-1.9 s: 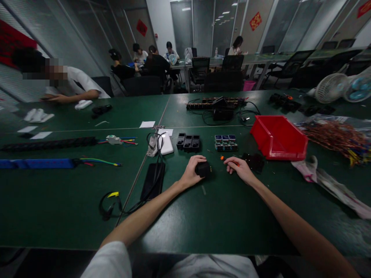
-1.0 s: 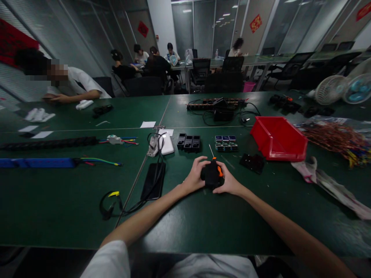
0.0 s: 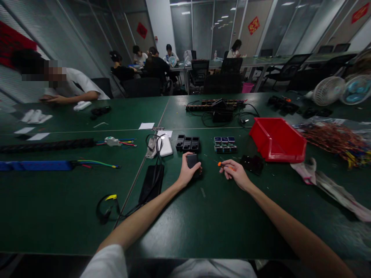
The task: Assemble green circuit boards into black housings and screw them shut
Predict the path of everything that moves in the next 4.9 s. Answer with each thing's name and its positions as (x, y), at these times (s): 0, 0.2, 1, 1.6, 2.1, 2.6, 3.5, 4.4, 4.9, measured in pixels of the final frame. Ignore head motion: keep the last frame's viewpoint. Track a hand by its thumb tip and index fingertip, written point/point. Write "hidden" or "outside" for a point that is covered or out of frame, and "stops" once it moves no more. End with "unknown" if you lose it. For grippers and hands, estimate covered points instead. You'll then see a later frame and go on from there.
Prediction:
left hand: (201, 164)/(193, 155) (201, 165)/(194, 156) (203, 166)/(196, 157) (203, 168)/(197, 158) (203, 167)/(196, 157) (203, 167)/(196, 158) (204, 168)/(199, 159) stops
right hand: (225, 167)/(222, 164) (223, 169)/(221, 168) (223, 169)/(221, 168) (225, 168)/(222, 167) (227, 164)/(226, 166) (226, 166)/(225, 163) (228, 163)/(227, 161) (234, 160)/(228, 158) (230, 162)/(227, 162)

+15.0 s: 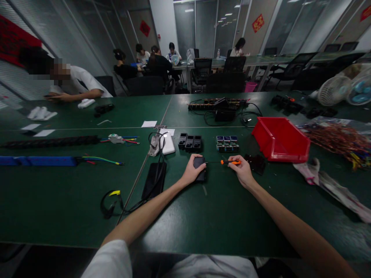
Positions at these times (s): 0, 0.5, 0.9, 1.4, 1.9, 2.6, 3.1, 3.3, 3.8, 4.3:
black plastic housing: (200, 168) (200, 167) (196, 165) (197, 161) stops
left hand: (206, 165)/(202, 158) (205, 164)/(201, 158) (196, 158)/(195, 153) (191, 153)/(200, 154) (202, 165)/(202, 152) (187, 153)/(204, 160) (204, 163)/(195, 149) (206, 164)/(195, 149) (205, 165)/(197, 151) (205, 165)/(197, 151)

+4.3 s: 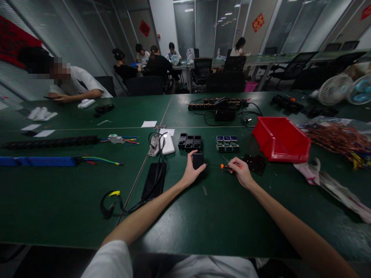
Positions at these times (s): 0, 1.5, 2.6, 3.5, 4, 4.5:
right hand: (229, 164)/(230, 166) (229, 164)/(230, 163) (229, 163)/(229, 162) (228, 165)/(231, 159) stops

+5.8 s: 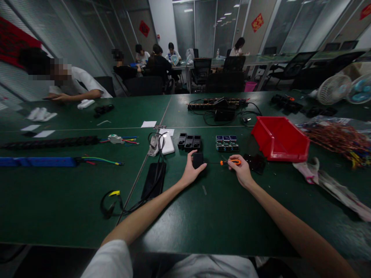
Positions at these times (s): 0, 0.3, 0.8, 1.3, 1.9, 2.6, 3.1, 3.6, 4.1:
orange and black screwdriver: (223, 163) (224, 162) (223, 162) (223, 163) (223, 162) (227, 156) (216, 163) (214, 166) (216, 167)
right hand: (229, 162)/(231, 158) (230, 161)/(231, 159) (230, 162)/(231, 159) (230, 161)/(230, 160) (231, 160)/(231, 159) (231, 161)/(233, 160) (211, 178)/(210, 169) (210, 180)/(208, 171) (213, 178)/(209, 171)

